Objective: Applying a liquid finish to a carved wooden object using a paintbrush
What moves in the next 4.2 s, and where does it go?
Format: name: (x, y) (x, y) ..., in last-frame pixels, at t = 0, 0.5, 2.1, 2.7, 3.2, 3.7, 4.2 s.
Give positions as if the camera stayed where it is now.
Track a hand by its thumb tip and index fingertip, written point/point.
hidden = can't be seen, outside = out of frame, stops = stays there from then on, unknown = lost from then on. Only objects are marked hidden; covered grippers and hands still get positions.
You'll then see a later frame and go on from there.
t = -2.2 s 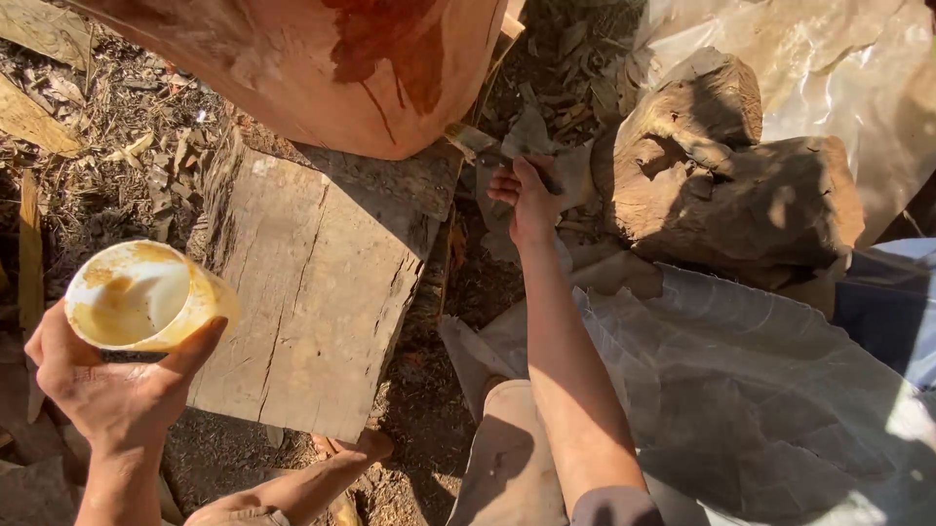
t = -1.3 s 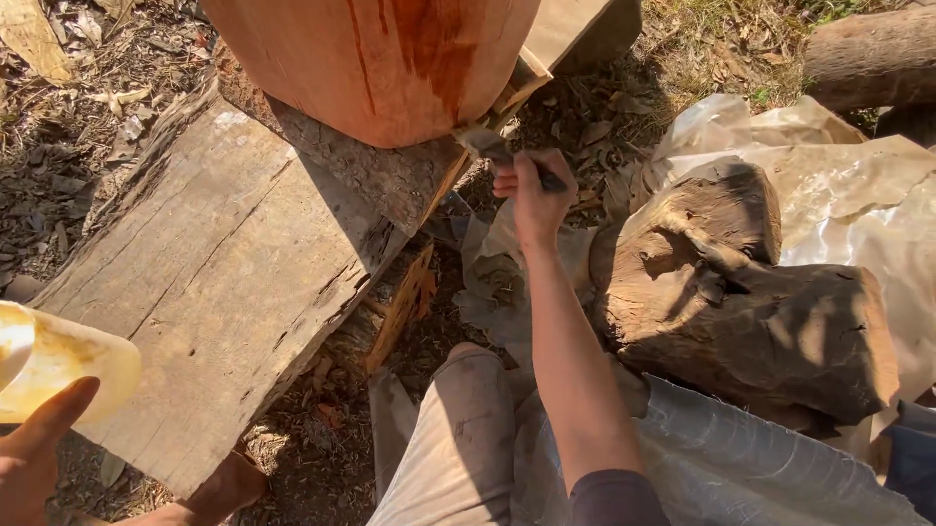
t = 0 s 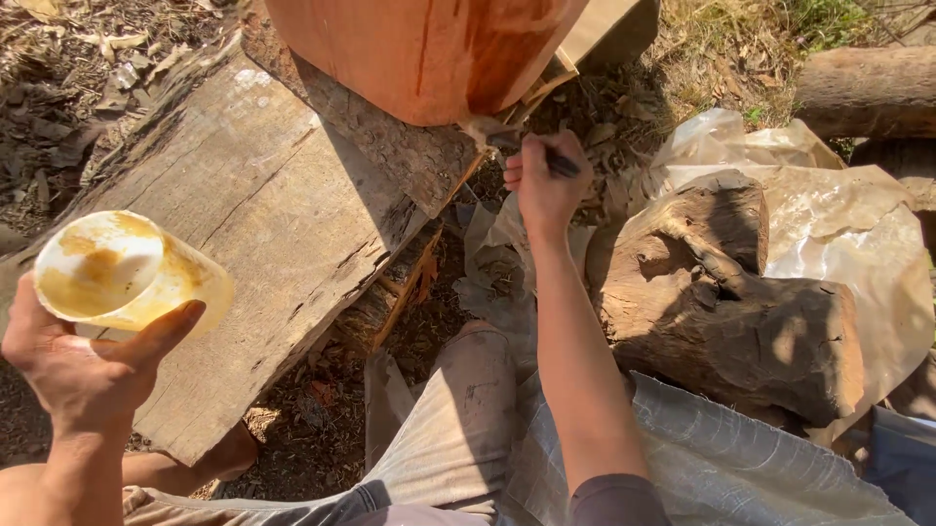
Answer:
stained white plastic cup: (129, 281) (214, 250) outside (90, 164) (101, 163) (94, 157) (65, 149)
dark-handled paintbrush: (515, 143) (882, 60) hidden hidden hidden outside outside
left hand: (190, 304)/(85, 254) (265, 290)/(184, 235) outside (153, 192)/(64, 147) (170, 207)/(68, 161) (162, 207)/(55, 145) (127, 195)/(36, 148)
right hand: (530, 139)/(525, 151) outside outside outside outside/(424, 16) outside outside

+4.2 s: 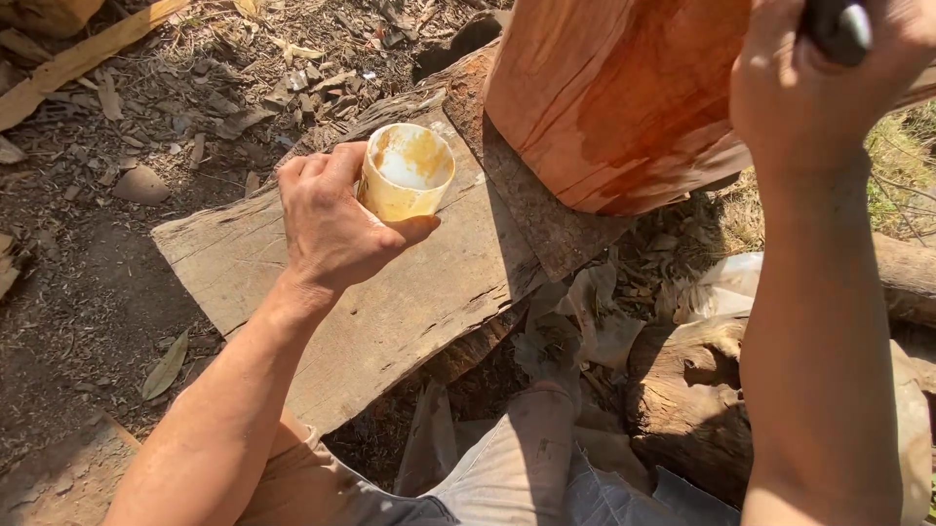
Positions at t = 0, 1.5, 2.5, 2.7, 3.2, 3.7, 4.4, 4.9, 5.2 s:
stained white plastic cup: (405, 175) (380, 175) (368, 193) (374, 193) (378, 201) (382, 206) (398, 215) (395, 222) (428, 248)
dark-handled paintbrush: (834, 22) (568, 221) (669, 227) (640, 261) (783, 239) (691, 248) (702, 225) (695, 217) (724, 229)
left hand: (439, 221)/(374, 166) (413, 223)/(347, 171) (400, 228)/(351, 177) (404, 227)/(360, 177) (406, 230)/(366, 182) (410, 236)/(371, 188) (426, 253)/(373, 208) (422, 264)/(371, 209) (444, 293)/(416, 226)
right hand: outside (564, 244)/(566, 226) (665, 254)/(681, 241) (634, 285)/(647, 272) (780, 244)/(782, 245) (694, 255)/(689, 255) (719, 234)/(719, 236) (710, 254)/(701, 255) (746, 234)/(739, 241)

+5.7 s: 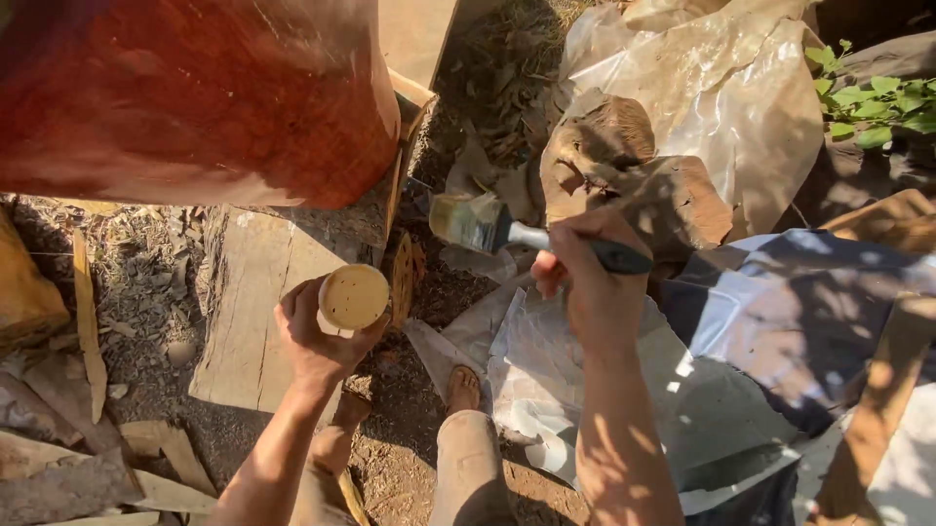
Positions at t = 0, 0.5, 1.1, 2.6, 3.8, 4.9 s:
stained white plastic cup: (352, 301) (486, 244) (345, 196) (408, 260) (307, 381) (391, 345)
dark-handled paintbrush: (526, 235) (535, 243) outside outside (407, 116) (430, 127)
left hand: (383, 320)/(326, 280) (503, 258)/(466, 213) (389, 211)/(313, 183) (452, 267)/(375, 252) (352, 391)/(267, 368) (425, 343)/(364, 338)
right hand: (557, 230)/(561, 241) (522, 236)/(528, 249) outside outside (450, 129)/(440, 120) (439, 129)/(436, 126)

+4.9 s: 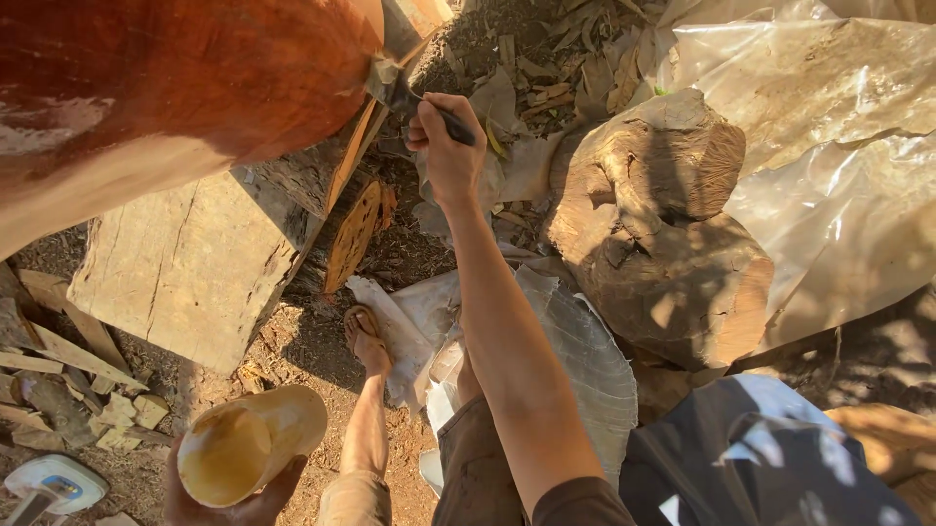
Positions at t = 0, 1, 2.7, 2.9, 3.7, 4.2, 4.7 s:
stained white plastic cup: (249, 444) (229, 448) outside outside outside outside hidden
dark-handled paintbrush: (415, 101) (423, 43) hidden hidden outside hidden hidden
left hand: (296, 451)/(216, 421) (287, 455)/(193, 433) outside outside outside outside unknown
right hand: (428, 110)/(426, 100) (472, 64)/(463, 53) unknown

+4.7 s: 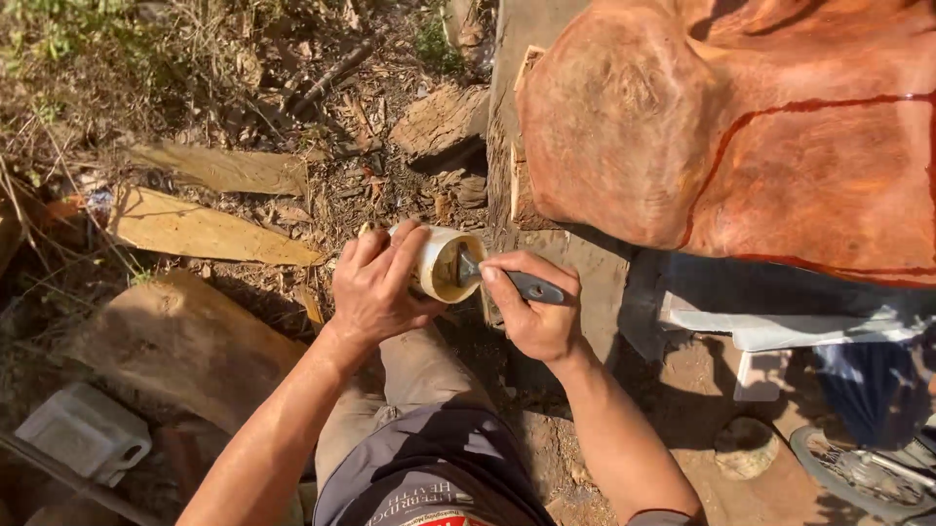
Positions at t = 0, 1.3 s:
stained white plastic cup: (443, 264) outside
dark-handled paintbrush: (500, 278) (898, 41)
left hand: (457, 291)/(426, 224) outside
right hand: (484, 261)/(476, 264) (855, 54)/(859, 42)

